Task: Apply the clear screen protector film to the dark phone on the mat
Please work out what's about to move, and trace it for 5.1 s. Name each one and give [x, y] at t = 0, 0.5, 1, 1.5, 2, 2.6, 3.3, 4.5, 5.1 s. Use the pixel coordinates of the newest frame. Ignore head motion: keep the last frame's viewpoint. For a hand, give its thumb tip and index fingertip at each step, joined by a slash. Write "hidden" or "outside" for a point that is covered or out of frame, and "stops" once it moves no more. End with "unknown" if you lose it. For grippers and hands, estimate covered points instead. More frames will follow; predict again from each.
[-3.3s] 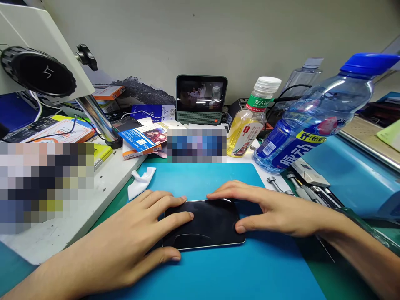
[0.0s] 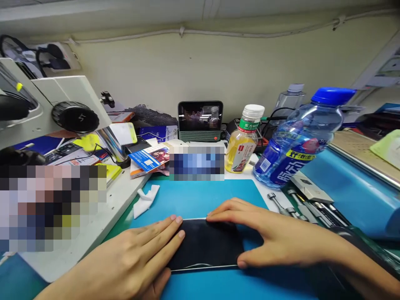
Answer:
black smartphone: [205, 244] [204, 244] [204, 244] [205, 243] [204, 243] [199, 238] stops
left hand: [160, 254]/[184, 235] [159, 255]/[184, 237] [163, 255]/[185, 237] [165, 255]/[184, 234] [177, 261]/[187, 227] [173, 252]/[185, 226] [175, 254]/[186, 224] [181, 256]/[188, 227] [180, 256]/[187, 227]
right hand: [240, 271]/[206, 221] [238, 269]/[207, 221] [239, 266]/[206, 223] [236, 270]/[207, 222] [239, 259]/[210, 227] [233, 242]/[212, 220] [238, 240]/[214, 223] [236, 245]/[214, 222] [232, 243]/[212, 223]

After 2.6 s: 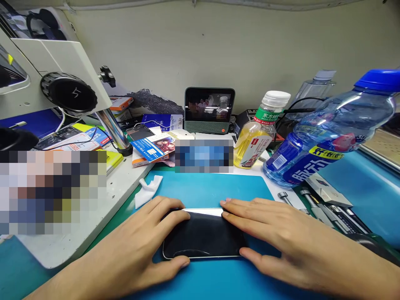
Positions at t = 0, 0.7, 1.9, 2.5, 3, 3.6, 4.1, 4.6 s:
left hand: [176, 246]/[190, 222] [178, 248]/[192, 220] [185, 252]/[194, 223] stops
right hand: [242, 243]/[220, 218] [249, 242]/[221, 221] [245, 245]/[222, 220] [242, 245]/[220, 221] [242, 244]/[221, 221] [247, 248]/[224, 224] [244, 240]/[224, 224] [246, 244]/[226, 228]

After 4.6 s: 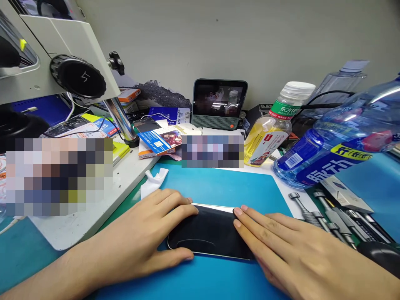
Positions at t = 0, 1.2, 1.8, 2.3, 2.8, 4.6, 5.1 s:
right hand: [256, 245]/[233, 226] [254, 248]/[234, 225] [255, 257]/[233, 229] [254, 268]/[235, 236] [258, 270]/[235, 237] unknown

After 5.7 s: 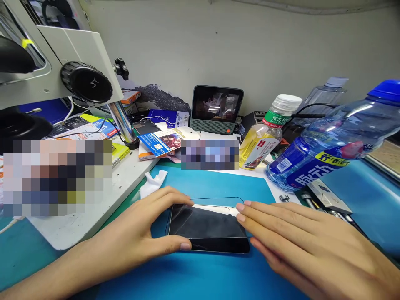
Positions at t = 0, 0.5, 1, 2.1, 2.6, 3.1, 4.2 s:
cracked clear screen protector: [211, 217] [235, 192] [236, 192] [234, 198] stops
white cleaning cloth: [152, 183] [152, 183] [152, 183] [184, 223] [206, 268] [202, 272] [252, 253]
black smartphone: [209, 229] [208, 238] stops
left hand: [189, 239]/[193, 208] [184, 213]/[189, 189] [186, 259]/[197, 209] [179, 219]/[174, 227] unknown
right hand: [258, 235]/[237, 224] [277, 185]/[266, 186] [261, 167]/[247, 171] [234, 236]/[223, 197] [196, 296]/[218, 269] [207, 275]/[200, 265] outside/[258, 256]

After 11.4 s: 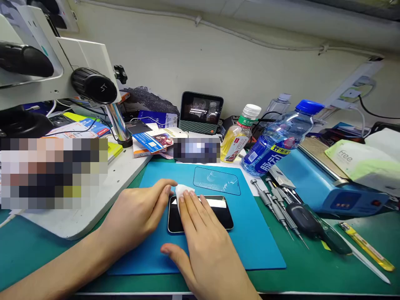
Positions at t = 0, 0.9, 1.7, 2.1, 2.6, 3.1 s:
white cleaning cloth: [184, 195] [175, 209] [175, 199] [179, 194] [187, 194] [195, 195]
left hand: [169, 190]/[177, 186] [166, 182]/[171, 183] [165, 180]/[161, 193] [168, 183]/[163, 194] [168, 184]/[164, 194] [169, 186]/[164, 195]
right hand: [163, 245]/[179, 199] [147, 277]/[168, 220] [152, 257]/[171, 209] [162, 244]/[178, 201] [176, 235]/[185, 197] [186, 233]/[194, 197]

